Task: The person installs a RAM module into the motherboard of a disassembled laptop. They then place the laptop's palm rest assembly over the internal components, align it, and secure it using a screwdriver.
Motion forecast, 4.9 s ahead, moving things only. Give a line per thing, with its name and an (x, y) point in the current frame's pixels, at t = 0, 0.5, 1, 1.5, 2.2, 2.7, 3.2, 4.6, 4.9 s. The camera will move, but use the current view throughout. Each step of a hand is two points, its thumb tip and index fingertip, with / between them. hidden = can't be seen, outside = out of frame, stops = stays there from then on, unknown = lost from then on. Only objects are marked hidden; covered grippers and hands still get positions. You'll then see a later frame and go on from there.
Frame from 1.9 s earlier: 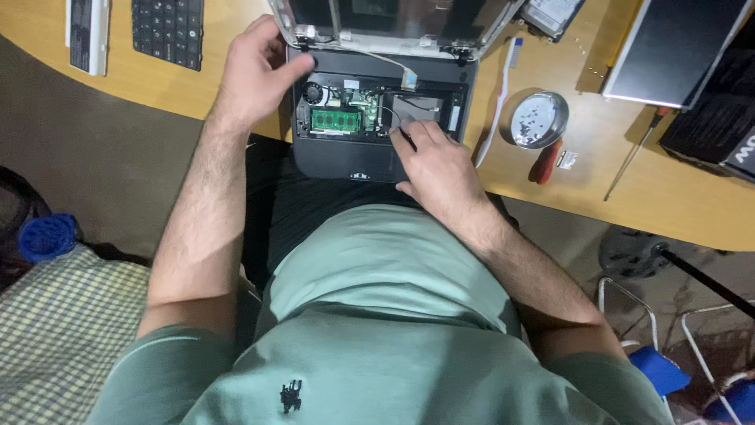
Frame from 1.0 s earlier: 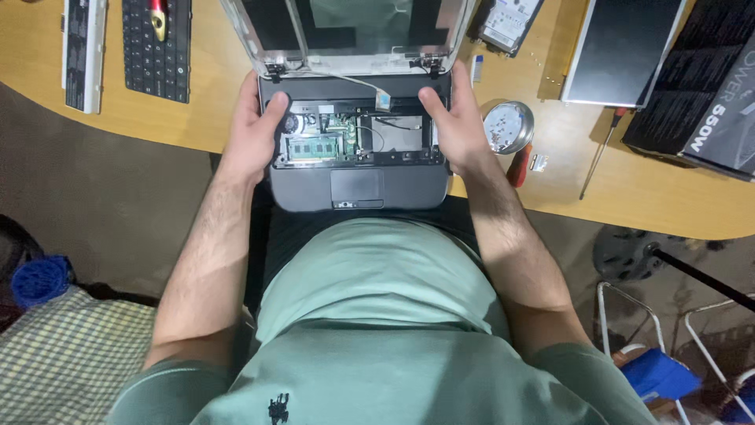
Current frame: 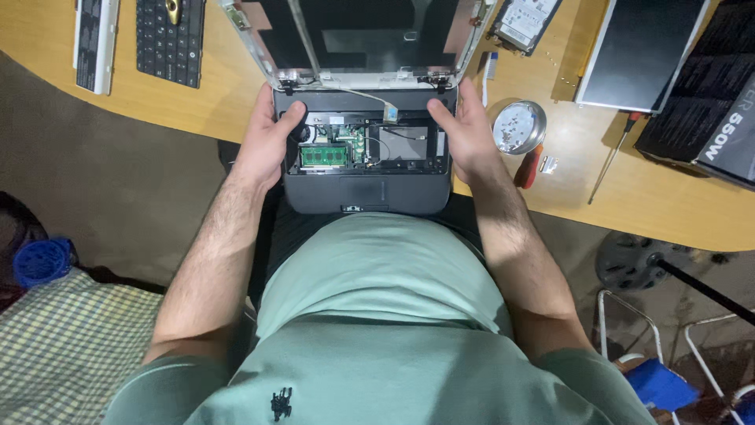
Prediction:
partly disassembled laptop: (366, 129) (366, 128) (372, 127) (366, 131) (369, 130) (368, 115) (365, 97) (376, 86) (376, 86)
left hand: (302, 103)/(295, 75) (289, 110)/(275, 84) (286, 100)/(282, 77) (290, 141)/(294, 114) (293, 152)/(306, 149) (321, 183)/(312, 144) (323, 165)/(306, 140) (333, 165)/(332, 154) (341, 170)/(335, 160)
right hand: (432, 103)/(466, 77) (454, 102)/(460, 87) (456, 92)/(436, 88) (439, 116)/(452, 103) (453, 155)/(451, 170) (429, 163)/(430, 141) (405, 162)/(420, 139) (419, 183)/(416, 156) (412, 186)/(414, 160)

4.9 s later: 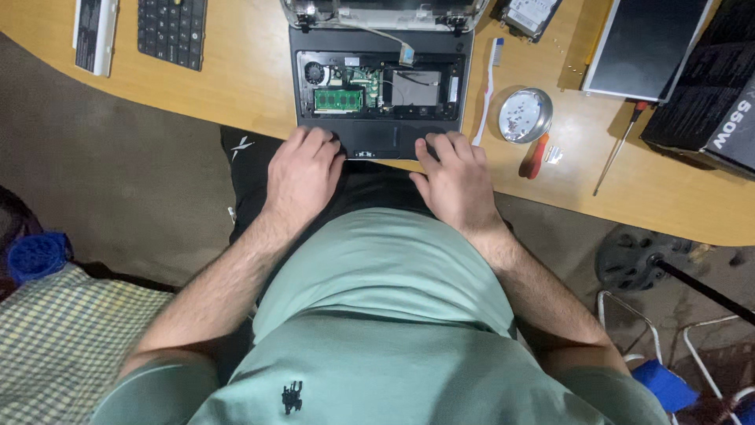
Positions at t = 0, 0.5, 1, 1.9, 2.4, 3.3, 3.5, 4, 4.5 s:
orange-handled screwdriver: (537, 157) (537, 157) (537, 157) (535, 157) (533, 157) (595, 143) (548, 137) (435, 79) (417, 91)
left hand: (344, 158)/(338, 147) (379, 129)/(378, 110) (380, 126)/(377, 106) (381, 120)/(375, 94) (384, 122)/(378, 96) (376, 118)/(375, 100) (375, 115)/(373, 100) stops
right hand: (415, 175)/(418, 148) (415, 178)/(420, 146) (416, 169)/(419, 144) (486, 89)/(487, 82) (486, 182)/(501, 191) (585, 160)/(595, 165) (551, 155)/(569, 137) (448, 64)/(447, 67) (390, 91)/(401, 85)

